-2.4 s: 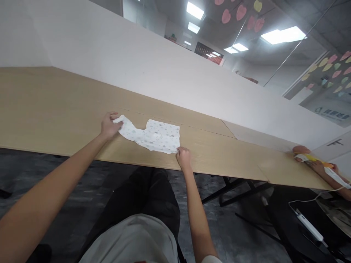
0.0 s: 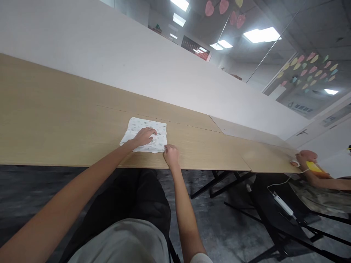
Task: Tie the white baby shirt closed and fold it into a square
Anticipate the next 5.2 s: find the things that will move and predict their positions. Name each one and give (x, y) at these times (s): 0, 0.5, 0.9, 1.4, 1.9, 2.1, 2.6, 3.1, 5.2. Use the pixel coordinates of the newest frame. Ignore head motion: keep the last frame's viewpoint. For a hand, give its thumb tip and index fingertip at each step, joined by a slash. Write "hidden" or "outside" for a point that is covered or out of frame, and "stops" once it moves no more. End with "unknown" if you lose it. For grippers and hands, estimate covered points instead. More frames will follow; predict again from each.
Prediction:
left hand: (151, 137)/(156, 135) (143, 134)/(147, 130) (129, 144)/(134, 138) (124, 145)/(128, 143) (120, 134)/(126, 134) (120, 124)/(126, 125) (125, 129)/(128, 130) (125, 127)/(128, 126) (127, 130)/(126, 132)
right hand: (168, 150)/(164, 148) (168, 150)/(164, 147) (168, 151)/(162, 148) (167, 150)/(162, 148) (171, 141)/(169, 146) (172, 134)/(170, 138) (166, 136)/(163, 137) (167, 136)/(164, 135) unknown

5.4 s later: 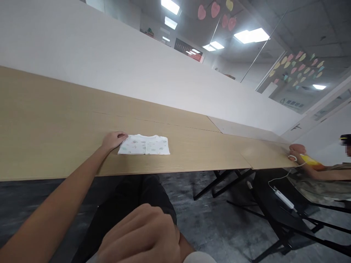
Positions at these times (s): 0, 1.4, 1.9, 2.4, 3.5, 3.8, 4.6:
white patterned baby shirt: (144, 145) (145, 146) (145, 146) (145, 145) (144, 146) (140, 153) (145, 149)
left hand: (127, 136)/(126, 137) (128, 136)/(127, 137) (128, 136)/(127, 136) (130, 137)/(128, 136) (130, 122)/(125, 119) unknown

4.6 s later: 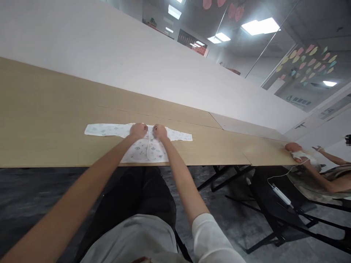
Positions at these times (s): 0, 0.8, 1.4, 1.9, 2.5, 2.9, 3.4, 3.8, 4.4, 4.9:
right hand: (157, 129)/(155, 129) (153, 132)/(150, 131) (154, 131)/(152, 128) (156, 131)/(155, 127) (152, 137)/(150, 139) (154, 136)/(151, 139) (150, 136)/(150, 137) (155, 136)/(154, 136) (153, 147)/(151, 148) (152, 145)/(150, 148)

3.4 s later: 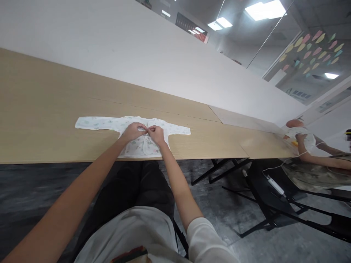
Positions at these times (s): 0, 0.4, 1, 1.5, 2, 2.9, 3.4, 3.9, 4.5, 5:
left hand: (147, 131)/(147, 130) (144, 130)/(145, 132) (145, 139)/(146, 141) (146, 138)/(147, 139) (148, 140)/(146, 138) (145, 138)/(146, 138) (152, 135)/(155, 137) (154, 120)/(154, 124) (146, 125)/(147, 124) (145, 125)/(146, 124)
right hand: (147, 129)/(146, 131) (152, 130)/(150, 129) (149, 141)/(148, 142) (149, 139)/(147, 142) (149, 139)/(147, 136) (146, 124)/(149, 124) (151, 125)/(149, 126) (151, 125)/(149, 123) (151, 125)/(148, 122) unknown

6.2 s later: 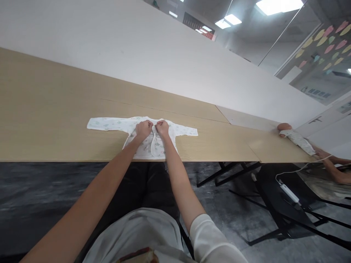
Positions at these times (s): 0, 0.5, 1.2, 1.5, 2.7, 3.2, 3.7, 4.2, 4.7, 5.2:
left hand: (151, 125)/(152, 125) (149, 130)/(152, 130) (150, 129)/(152, 127) (150, 130)/(152, 131) (150, 130)/(153, 127) (152, 130)/(153, 125) (149, 130)/(151, 130) (149, 129)/(151, 130) (153, 131)/(153, 131) (153, 132)/(154, 132)
right hand: (158, 126)/(156, 124) (158, 128)/(153, 126) (157, 128)/(154, 127) (157, 128)/(153, 127) (157, 128)/(154, 129) (157, 129)/(155, 127) (154, 128)/(155, 131) (150, 131)/(155, 132) (157, 131)/(155, 133) (158, 133)/(156, 127)

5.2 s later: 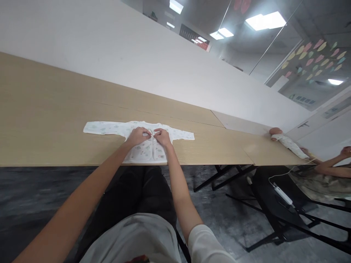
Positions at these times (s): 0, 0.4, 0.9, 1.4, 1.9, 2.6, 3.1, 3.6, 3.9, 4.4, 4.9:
left hand: (150, 136)/(151, 136) (150, 136)/(151, 136) (151, 134)/(152, 135) (149, 135)/(150, 135) (149, 135)/(151, 134) (146, 138)/(149, 139) (149, 144)/(151, 144) (151, 143)/(151, 144) (151, 143)/(151, 144) (150, 142)/(151, 142) (150, 143)/(151, 140)
right hand: (156, 137)/(153, 132) (156, 136)/(151, 132) (153, 136)/(151, 132) (152, 136)/(152, 131) (154, 135)/(151, 135) (150, 139)/(151, 140) (152, 145)/(153, 144) (155, 144)/(155, 141) (153, 145)/(152, 141) stops

